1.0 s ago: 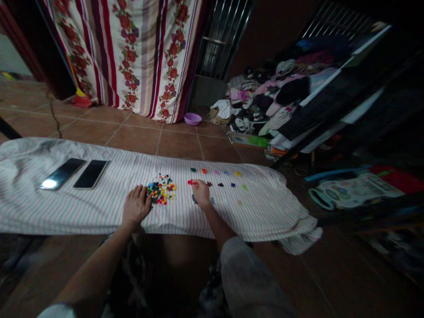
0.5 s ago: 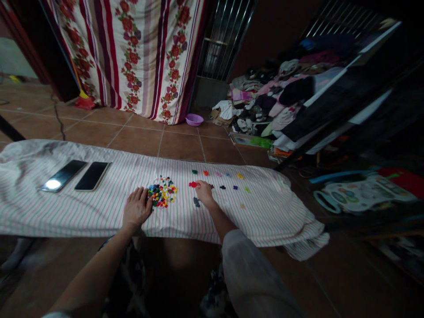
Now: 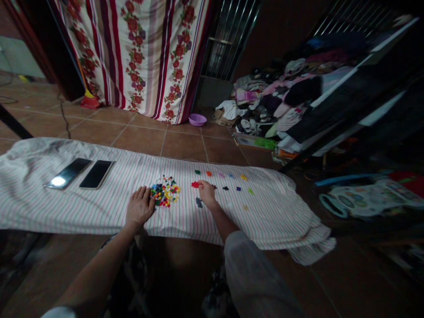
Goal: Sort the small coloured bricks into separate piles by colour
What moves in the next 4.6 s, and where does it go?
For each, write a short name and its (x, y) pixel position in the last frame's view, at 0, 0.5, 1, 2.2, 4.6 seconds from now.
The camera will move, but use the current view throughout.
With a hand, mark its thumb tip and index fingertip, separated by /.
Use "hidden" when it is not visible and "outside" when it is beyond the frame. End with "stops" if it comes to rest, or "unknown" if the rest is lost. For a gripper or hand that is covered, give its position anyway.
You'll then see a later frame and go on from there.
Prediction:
small yellow brick: hidden hidden hidden (177, 188) (246, 180)
left hand: (154, 200)/(151, 190) (153, 199)/(150, 189) (153, 199)/(151, 189) (154, 201)/(153, 191) (149, 204)/(151, 200)
right hand: (202, 187)/(196, 183) (195, 186)/(189, 183) (179, 190)/(177, 186) (180, 190)/(177, 189) (248, 182)/(245, 180)

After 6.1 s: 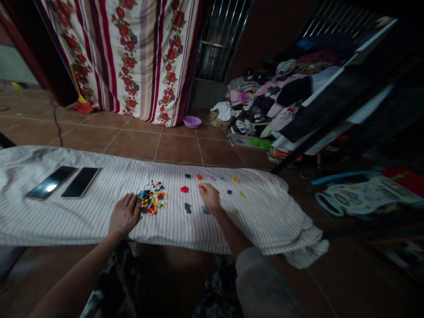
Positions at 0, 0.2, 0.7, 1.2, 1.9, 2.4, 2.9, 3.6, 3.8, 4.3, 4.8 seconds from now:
small yellow brick: hidden hidden hidden (166, 196) (180, 190) (232, 181) (239, 183) (238, 182) (238, 182) hidden hidden
right hand: (202, 189)/(197, 187) (183, 194)/(177, 193) (168, 199)/(164, 198) (167, 198)/(167, 197) (182, 193)/(179, 191) (228, 186)/(226, 183) (239, 185)/(237, 182) (239, 185)/(237, 180) (239, 186)/(238, 179) (251, 197)/(249, 195) (207, 196)/(203, 193)

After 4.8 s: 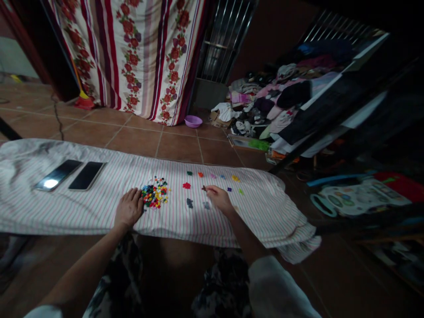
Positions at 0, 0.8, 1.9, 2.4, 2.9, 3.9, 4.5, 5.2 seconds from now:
small lime green brick: hidden hidden (162, 185) (202, 188) hidden hidden (242, 189) (243, 190)
left hand: (142, 201)/(142, 193) (144, 200)/(143, 192) (143, 202)/(144, 195) (142, 203)/(143, 198) (141, 205)/(143, 201) (139, 204)/(142, 202) (140, 203)/(142, 201) (141, 203)/(142, 198)
right hand: (208, 192)/(205, 190) (161, 188)/(158, 189) (166, 189)/(162, 185) (202, 192)/(199, 188) unknown

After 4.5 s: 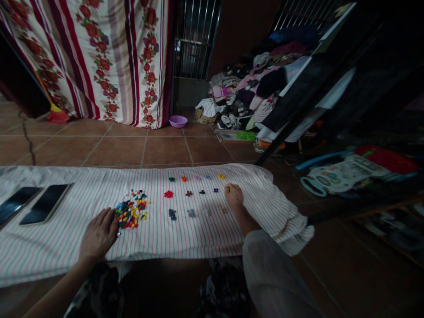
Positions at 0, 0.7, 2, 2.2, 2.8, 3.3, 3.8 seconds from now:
small red brick: hidden hidden hidden (140, 204) (146, 202) (176, 189) (174, 191)
left hand: (113, 225)/(117, 221) (114, 225)/(117, 218) (116, 220)/(115, 210) stops
right hand: (228, 189)/(225, 189) (231, 188)/(228, 186) (144, 208)/(140, 208) (143, 208)/(140, 208) (149, 204)/(146, 202) (177, 191)/(172, 189) (176, 191)/(171, 189)

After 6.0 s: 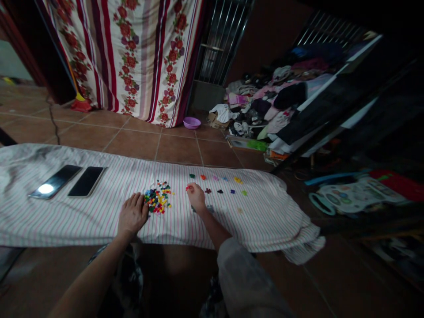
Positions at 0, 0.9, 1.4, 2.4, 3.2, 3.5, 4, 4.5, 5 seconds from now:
small red brick: hidden hidden hidden (169, 191) (172, 188) (182, 185) (193, 188) stops
right hand: (190, 190)/(186, 187) (195, 189)/(190, 187) (195, 189)/(189, 186) (168, 193)/(168, 191) (172, 190)/(170, 189) (182, 187)/(180, 185) (195, 190)/(193, 189) (196, 192)/(192, 188) (193, 190)/(189, 187)

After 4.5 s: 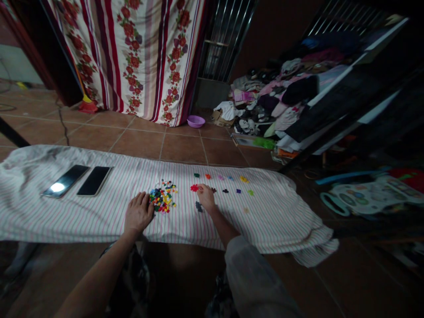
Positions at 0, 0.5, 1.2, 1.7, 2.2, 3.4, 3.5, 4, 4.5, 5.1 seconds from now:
small orange brick: hidden hidden hidden (173, 189) (177, 187) (211, 177) (213, 177) (211, 177) (211, 177) hidden
right hand: (201, 191)/(196, 188) (198, 189)/(194, 186) (174, 191)/(172, 191) (175, 190)/(172, 191) (179, 189)/(175, 186) (211, 178)/(208, 176) (213, 178)/(210, 175) (213, 179)/(207, 176) (212, 178)/(207, 175) (195, 175)/(191, 174)

